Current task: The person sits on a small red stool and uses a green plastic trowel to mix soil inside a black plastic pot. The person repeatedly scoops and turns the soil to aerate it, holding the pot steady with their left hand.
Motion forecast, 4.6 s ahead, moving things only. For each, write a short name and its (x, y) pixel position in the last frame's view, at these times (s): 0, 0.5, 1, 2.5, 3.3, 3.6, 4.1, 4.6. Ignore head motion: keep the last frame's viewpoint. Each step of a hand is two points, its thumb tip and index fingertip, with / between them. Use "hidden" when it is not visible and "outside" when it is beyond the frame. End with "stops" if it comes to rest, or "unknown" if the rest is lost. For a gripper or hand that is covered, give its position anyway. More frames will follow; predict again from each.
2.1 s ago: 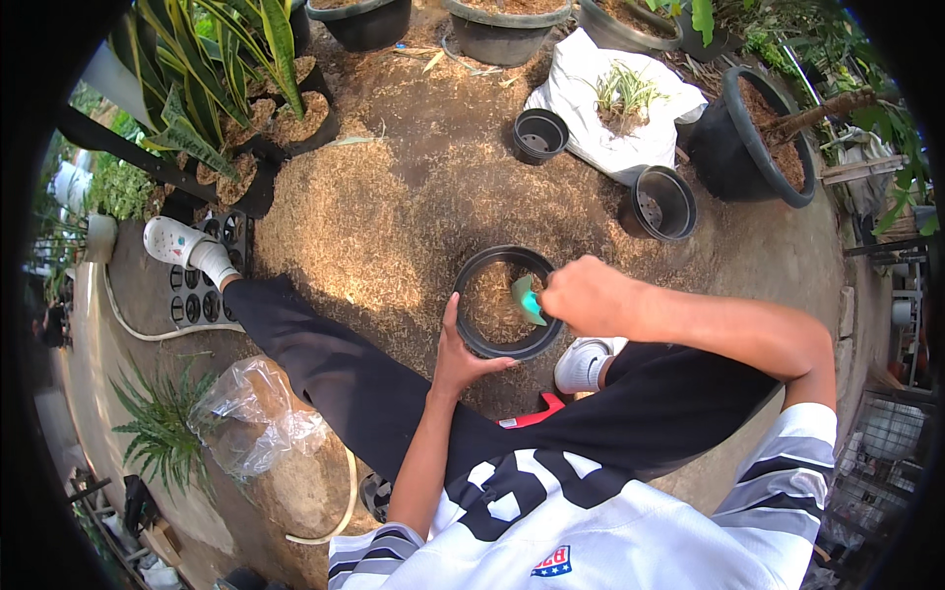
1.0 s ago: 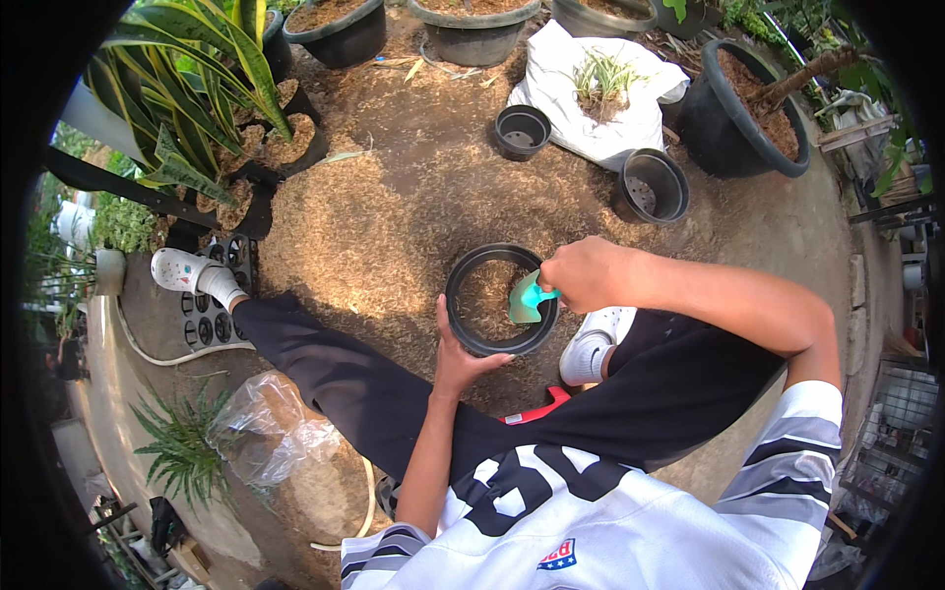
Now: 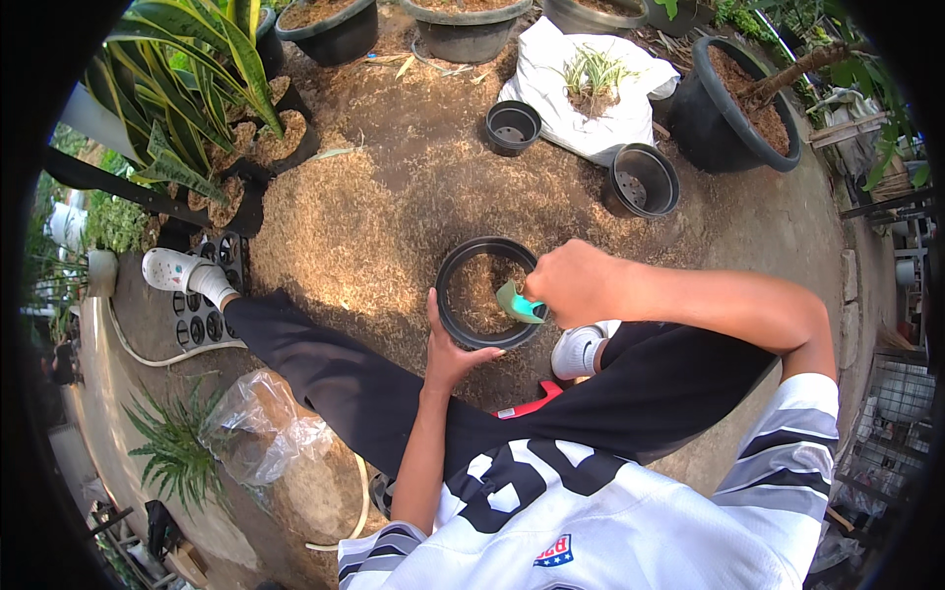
green plastic trowel: (520, 305) (513, 296) (508, 303) (521, 304) (517, 308) (515, 309) (501, 288) (509, 297)
right hand: (563, 309)/(547, 299) (556, 302)/(538, 290) (560, 302)/(537, 292) (564, 310)/(556, 300) (561, 305)/(556, 293) (565, 310)/(550, 299) (552, 292)/(530, 280) (556, 299)/(539, 286)

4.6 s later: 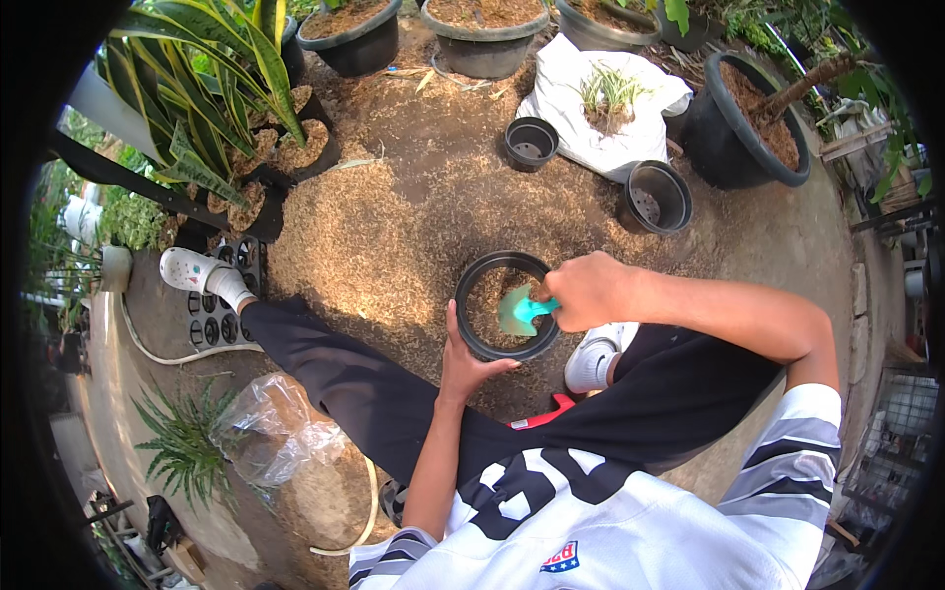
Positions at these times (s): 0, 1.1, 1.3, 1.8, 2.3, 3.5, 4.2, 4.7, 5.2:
green plastic trowel: (526, 310) (534, 300) (533, 303) (511, 293) (532, 305) (534, 308) (530, 311) (522, 308) (537, 289)
right hand: (571, 312)/(554, 299) (571, 309)/(576, 300) (563, 299)/(567, 291) (554, 311)/(548, 298) (571, 314)/(574, 308) (565, 310)/(547, 295) (561, 311)/(552, 301) (569, 306)/(564, 300) (576, 294)/(573, 284)

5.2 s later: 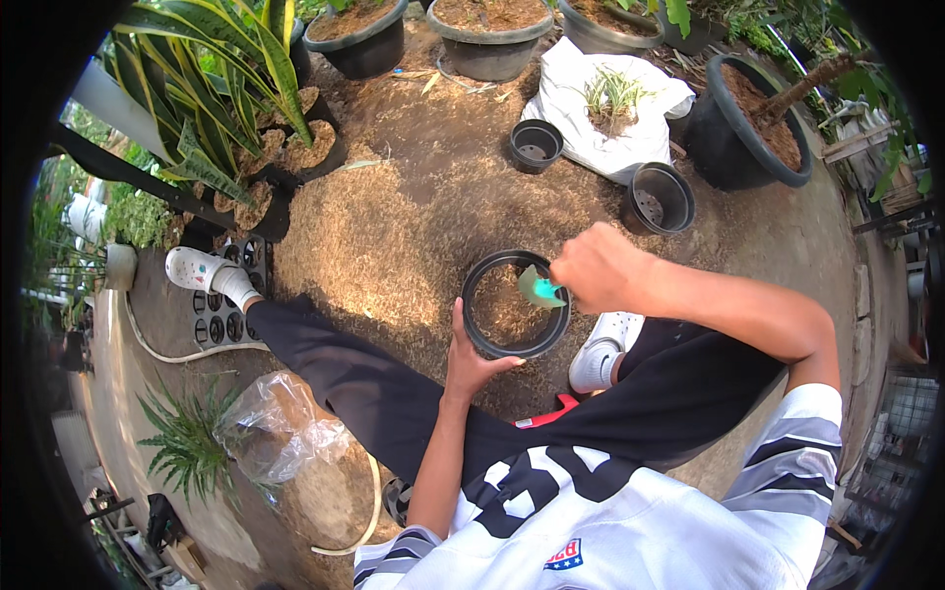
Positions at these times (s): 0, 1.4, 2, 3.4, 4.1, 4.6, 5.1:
green plastic trowel: (543, 288) (558, 300) (536, 307) (541, 296) (515, 283) (530, 278) (538, 300)
right hand: (582, 292)/(579, 282) (592, 299)/(600, 293) (570, 305)/(573, 302) (592, 311)/(585, 297) (573, 297)/(558, 283) (567, 291)/(571, 282) (584, 304)/(568, 291)

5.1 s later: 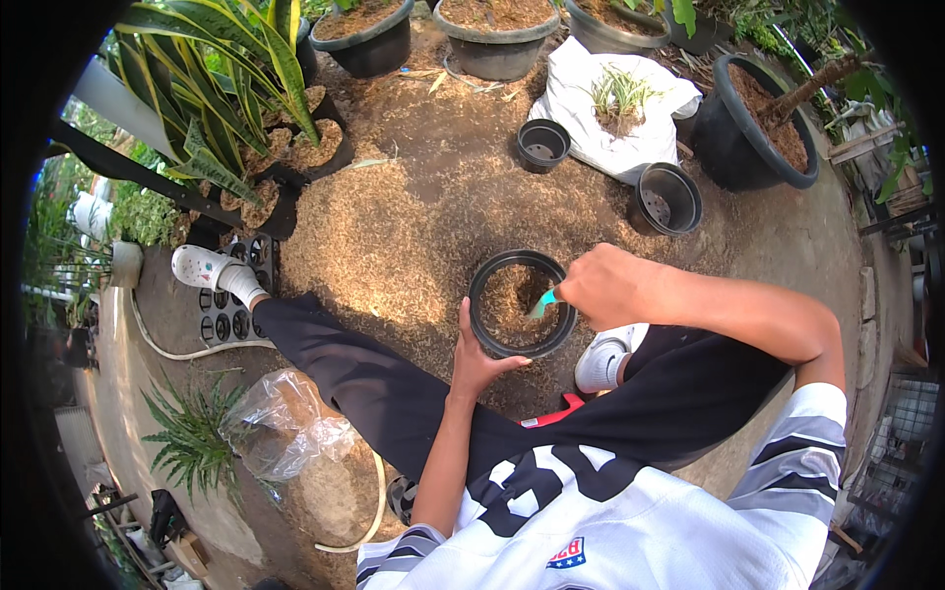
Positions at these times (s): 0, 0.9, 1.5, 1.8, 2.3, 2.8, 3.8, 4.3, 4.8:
green plastic trowel: (545, 299) (524, 285) (540, 283) (541, 319) (545, 284) (546, 297) (544, 280) (556, 293) (541, 283)
right hand: (591, 304)/(575, 291) (583, 305)/(554, 279) (583, 303)/(574, 286) (589, 323)/(582, 303) (596, 292)/(580, 276) (582, 304)/(573, 292) (571, 282)/(571, 279) (583, 283)/(596, 296) (572, 275)/(577, 291)

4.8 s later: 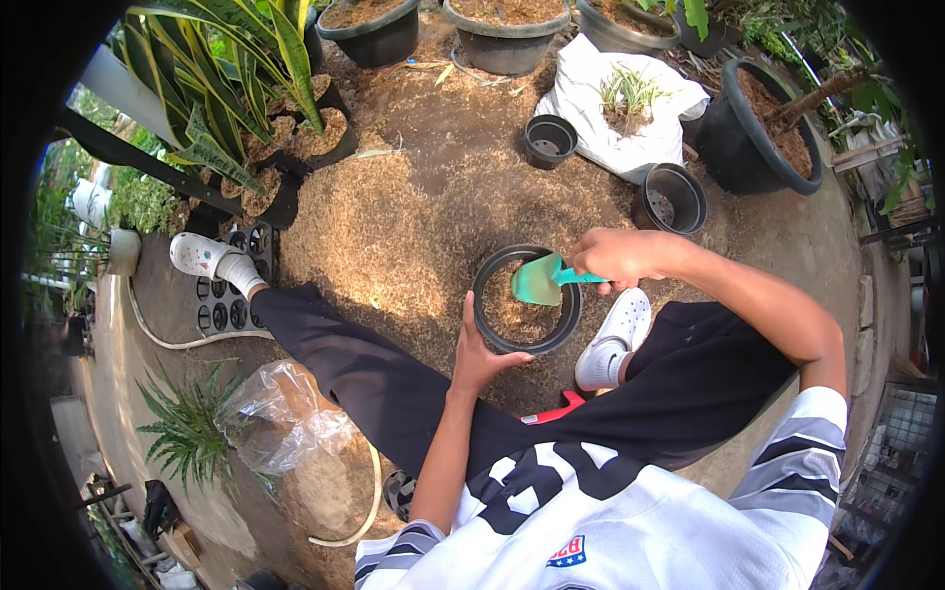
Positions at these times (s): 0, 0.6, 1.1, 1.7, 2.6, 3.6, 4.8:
green plastic trowel: (548, 279) (562, 292) (557, 283) (545, 272) (557, 291) (539, 263) (550, 275)
right hand: (579, 273)/(583, 288) (591, 281)/(601, 295) (583, 270)/(588, 286) (577, 255)/(580, 270) (585, 272)/(589, 287) (588, 235)/(581, 253) (591, 249)/(590, 265)

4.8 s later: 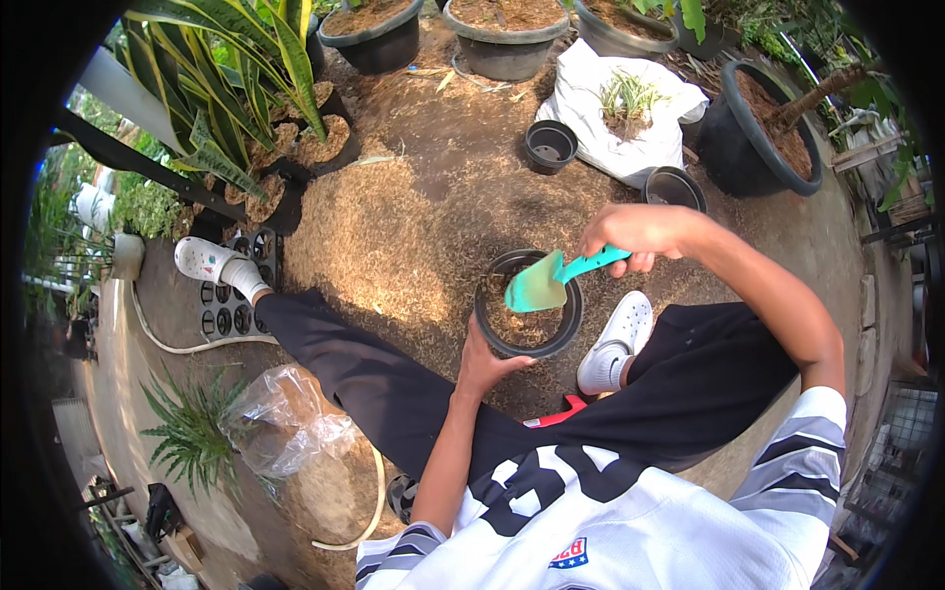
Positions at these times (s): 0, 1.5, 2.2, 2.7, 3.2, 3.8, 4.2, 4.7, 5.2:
green plastic trowel: (551, 279) (555, 289) (538, 263) (559, 288) (551, 281) (559, 287) (551, 281) (541, 263) (556, 292)
right hand: (591, 253)/(590, 269) (582, 267)/(587, 281) (583, 231)/(589, 247) (584, 267)/(591, 280) (581, 258)/(585, 271) (591, 264)/(596, 281) (577, 264)/(587, 279) (587, 244)/(587, 263) (584, 275)/(597, 288)

